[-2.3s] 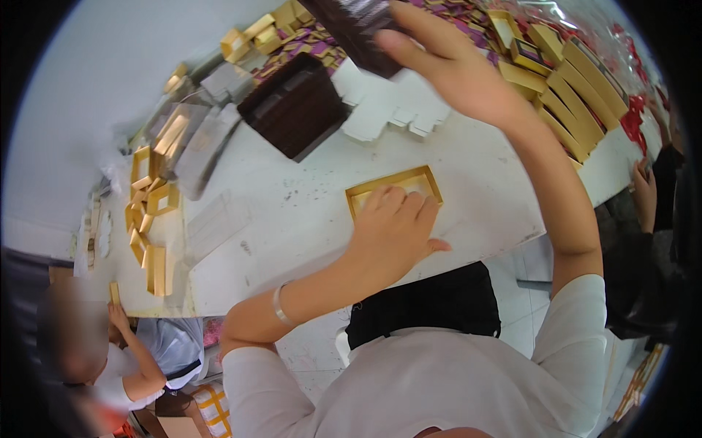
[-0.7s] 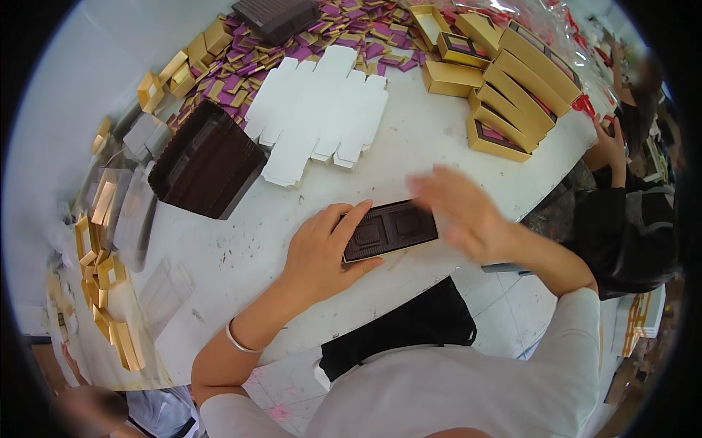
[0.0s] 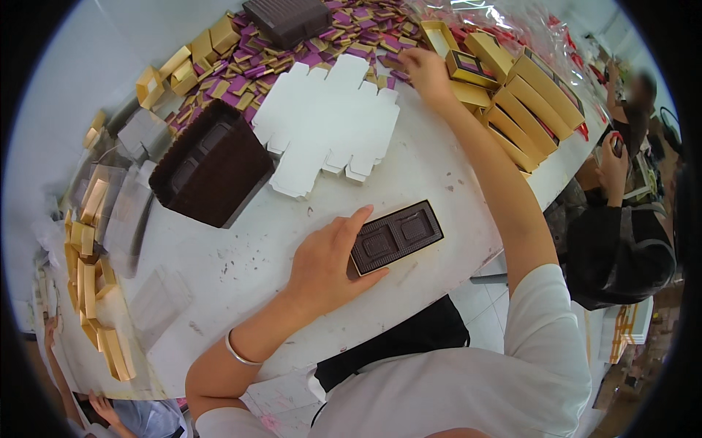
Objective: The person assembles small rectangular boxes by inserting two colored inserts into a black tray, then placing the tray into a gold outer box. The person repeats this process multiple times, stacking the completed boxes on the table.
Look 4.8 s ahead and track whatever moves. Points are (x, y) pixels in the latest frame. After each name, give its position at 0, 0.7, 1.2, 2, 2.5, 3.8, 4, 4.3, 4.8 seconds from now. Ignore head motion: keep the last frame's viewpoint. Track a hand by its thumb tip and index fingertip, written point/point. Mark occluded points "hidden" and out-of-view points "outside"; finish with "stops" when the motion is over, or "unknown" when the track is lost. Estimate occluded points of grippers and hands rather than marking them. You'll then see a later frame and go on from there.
gold box: (395, 239) (390, 243) (401, 240) (366, 245) (394, 241) (397, 241) (398, 242) (402, 244) (574, 85)
dark plastic tray: (395, 237) (387, 235) (395, 235) (354, 244) (385, 237) (391, 238) (391, 240) (392, 240) (566, 63)
purple and gold chocolate square: (404, 60) (397, 241) (380, 265) (357, 249) (361, 245) (372, 244) (373, 245) (369, 247) hidden
left hand: (380, 273)/(370, 208) (382, 267)/(371, 204) (376, 266)/(369, 204) (359, 265)/(340, 203) (363, 269)/(358, 212) (378, 270)/(373, 211) (380, 270)/(374, 209) (374, 276)/(362, 212) (377, 274)/(363, 213)
right hand: (400, 58)/(398, 61) (414, 237)/(401, 218) (404, 274)/(394, 259) (364, 253)/(363, 250) (385, 119)/(382, 114) (429, 243)/(421, 234) (409, 228)/(413, 219) (411, 264)/(408, 230) (575, 93)/(578, 77)

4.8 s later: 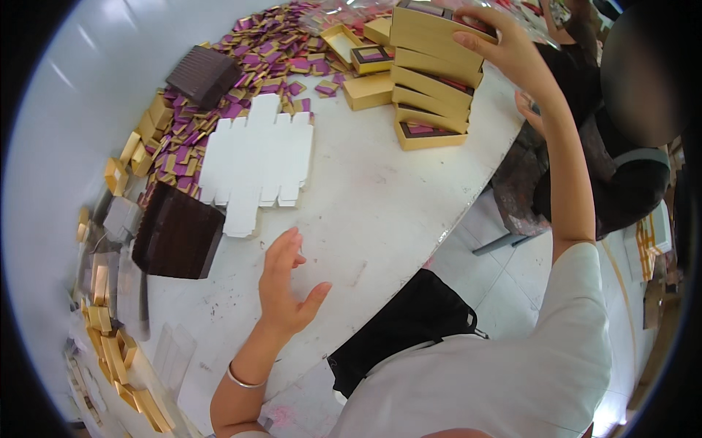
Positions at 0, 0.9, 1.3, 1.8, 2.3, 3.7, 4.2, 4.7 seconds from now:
gold box: hidden (113, 361) (91, 353) (317, 292) (325, 260) (324, 268) (328, 260) (326, 257)
dark plastic tray: hidden (159, 230) (140, 226) (364, 237) (329, 255) (320, 265) (328, 257) (325, 254)
purple and gold chocolate square: hidden hidden hidden hidden hidden hidden (301, 101) (303, 154)
left hand: (326, 284)/(293, 237) (128, 368)/(110, 364) (115, 372)/(113, 372) (306, 328)/(277, 292) (318, 294)/(297, 243) (322, 298)/(307, 254) (322, 297)/(305, 254) (323, 295)/(301, 252)
right hand: (459, 34)/(460, 17) (187, 211)/(175, 206) (165, 198)/(159, 182) (361, 215)/(367, 218) (352, 263)/(321, 222) (360, 279)/(325, 227) (307, 109)/(300, 103) (316, 167)/(298, 147)

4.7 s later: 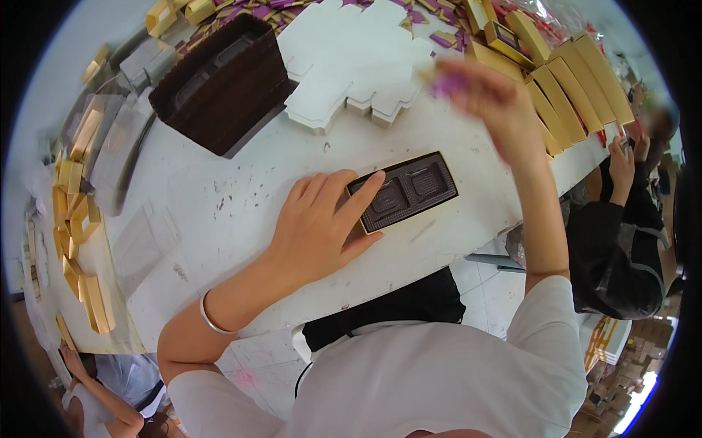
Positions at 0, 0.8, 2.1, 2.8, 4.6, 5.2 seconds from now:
gold box: (403, 195) (394, 190) (402, 195) (399, 197) hidden (615, 64)
purple and gold chocolate square: (439, 80) (376, 203) (383, 199) (379, 199) hidden hidden
pink and gold chocolate square: hidden hidden (428, 55) (424, 191) hidden hidden
gold box: hidden hidden hidden hidden (183, 177) (323, 220)
left hand: (371, 233)/(382, 176) (366, 231)/(371, 171) (367, 231)/(377, 171) (363, 227)/(378, 169) (176, 235)/(131, 189) (318, 280)/(339, 243)
right hand: (448, 100)/(434, 71) (383, 210)/(377, 207) (443, 62)/(428, 34) (435, 203)/(425, 189) unknown

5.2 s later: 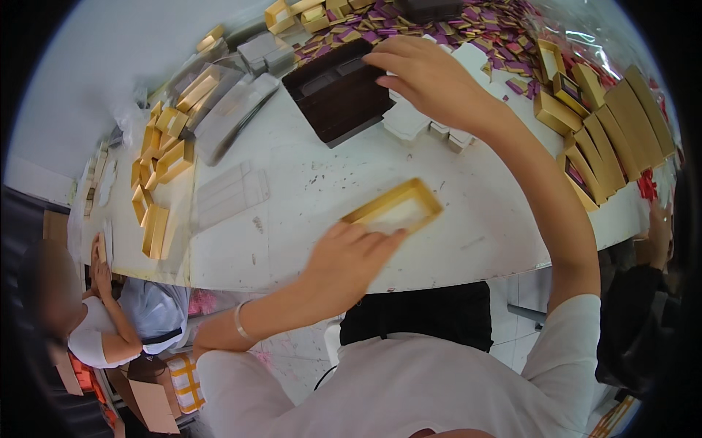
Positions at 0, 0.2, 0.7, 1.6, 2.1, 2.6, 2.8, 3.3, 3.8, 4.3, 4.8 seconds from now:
gold box: (395, 211) (453, 219) (459, 215) (454, 212) (449, 213) (454, 209) (454, 213) (456, 208) (449, 206) (442, 206) (453, 210)
dark plastic tray: (332, 72) (332, 74) (326, 39) (457, 207) (450, 211) (455, 208) (455, 210) (456, 205) (450, 203) (443, 204) (453, 208)
purple and gold chocolate square: hidden hidden hidden hidden hidden hidden hidden (509, 58) (436, 201) (431, 198) (437, 204)
left hand: (376, 262)/(403, 233) (419, 252)/(450, 219) (431, 233)/(459, 185) (426, 237)/(440, 178) (418, 236)/(434, 181) (426, 235)/(438, 173) (423, 239)/(438, 184) (423, 233)/(439, 177) (424, 233)/(438, 162) (418, 233)/(430, 164) (420, 237)/(446, 196)
right hand: (391, 72)/(379, 57) (374, 68)/(376, 66) (378, 44)/(374, 36) (508, 222)/(490, 196) (485, 251)/(482, 210) (519, 99)/(518, 80) (489, 47)/(493, 39) (502, 65)/(505, 57) (444, 229)/(441, 210) (446, 194)/(444, 191) (515, 54)/(515, 51)

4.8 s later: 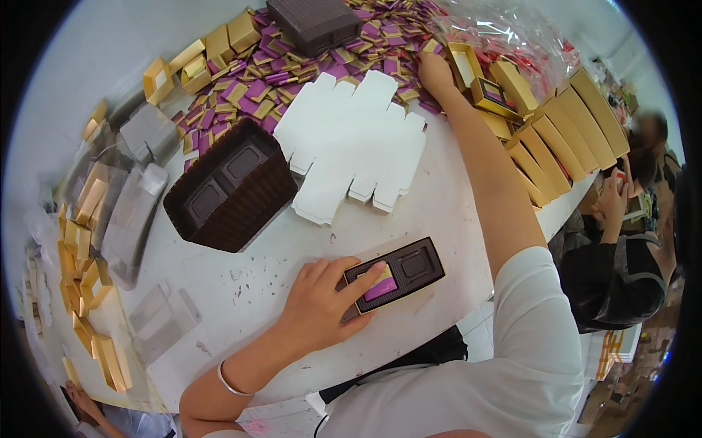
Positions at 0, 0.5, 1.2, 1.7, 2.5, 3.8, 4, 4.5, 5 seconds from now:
gold box: (394, 278) (393, 272) (389, 271) (383, 277) (452, 142) (460, 149) stops
dark plastic tray: (394, 276) (393, 270) (389, 268) (384, 274) (452, 132) (464, 140) stops
purple and gold chocolate square: (377, 283) (379, 279) (376, 280) (371, 282) (451, 135) stops
pink and gold chocolate square: (431, 47) (429, 200) (417, 270) (416, 273) hidden hidden (480, 158) stops
gold box: hidden hidden hidden hidden hidden (363, 290) (358, 291) (380, 287) (371, 290)
dark plastic tray: hidden hidden hidden hidden (214, 195) (422, 248) (428, 278) (381, 286) (371, 287)
left hand: (367, 311)/(384, 268) (367, 304)/(382, 261) (365, 302)/(378, 254) (356, 306)/(362, 254) (322, 301)/(324, 288) (351, 320)/(338, 263) (344, 328)/(327, 255) (357, 318)/(352, 262) (351, 318)/(348, 267)
right hand: (419, 62)/(418, 58) (446, 187)/(432, 176) (423, 282)/(420, 267) (410, 294)/(404, 272) (464, 166)/(468, 138) (460, 211)/(430, 205) (438, 245)/(423, 252) (442, 281)/(419, 270) (416, 330)/(392, 279)

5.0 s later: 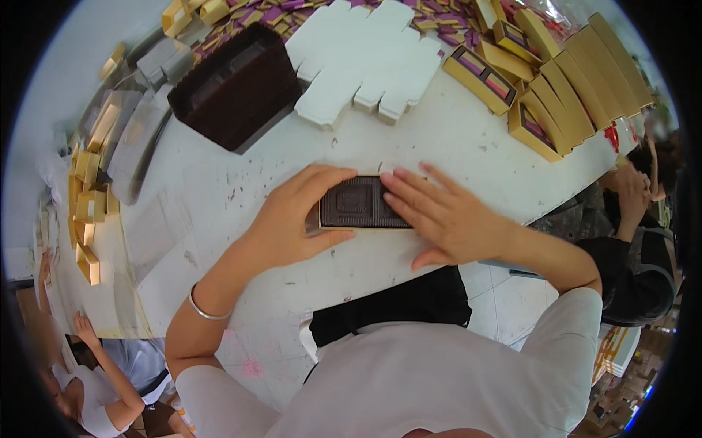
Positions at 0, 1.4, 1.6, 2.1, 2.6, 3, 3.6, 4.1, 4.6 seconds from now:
gold box: (371, 205) (374, 203) (376, 201) (384, 198) (377, 197) (377, 194) (373, 198) (437, 103) (478, 47)
dark plastic tray: (371, 201) (372, 199) (376, 198) (384, 195) (378, 194) (377, 190) (374, 195) (445, 95) (459, 76)
purple and gold chocolate square: hidden (360, 206) (349, 202) (360, 203) (358, 208) (359, 203) (353, 200) (413, 93) hidden
pink and gold chocolate square: hidden hidden hidden hidden hidden (425, 62) (392, 193) (462, 115) hidden
left hand: (346, 235)/(347, 175) (352, 235)/(348, 153) (351, 234)/(346, 153) (351, 237)/(342, 155) (355, 245)/(350, 167) (351, 236)/(347, 162) (344, 231)/(341, 158) (340, 231)/(318, 149) (218, 146)/(175, 112)
right hand: (416, 259)/(394, 195) (383, 223)/(367, 216) (367, 219)/(361, 216) (428, 3)/outside (423, 3)/outside (442, 75)/(438, 53) (408, 231)/(405, 195) (455, 149)/(463, 118) (468, 83)/(473, 44)

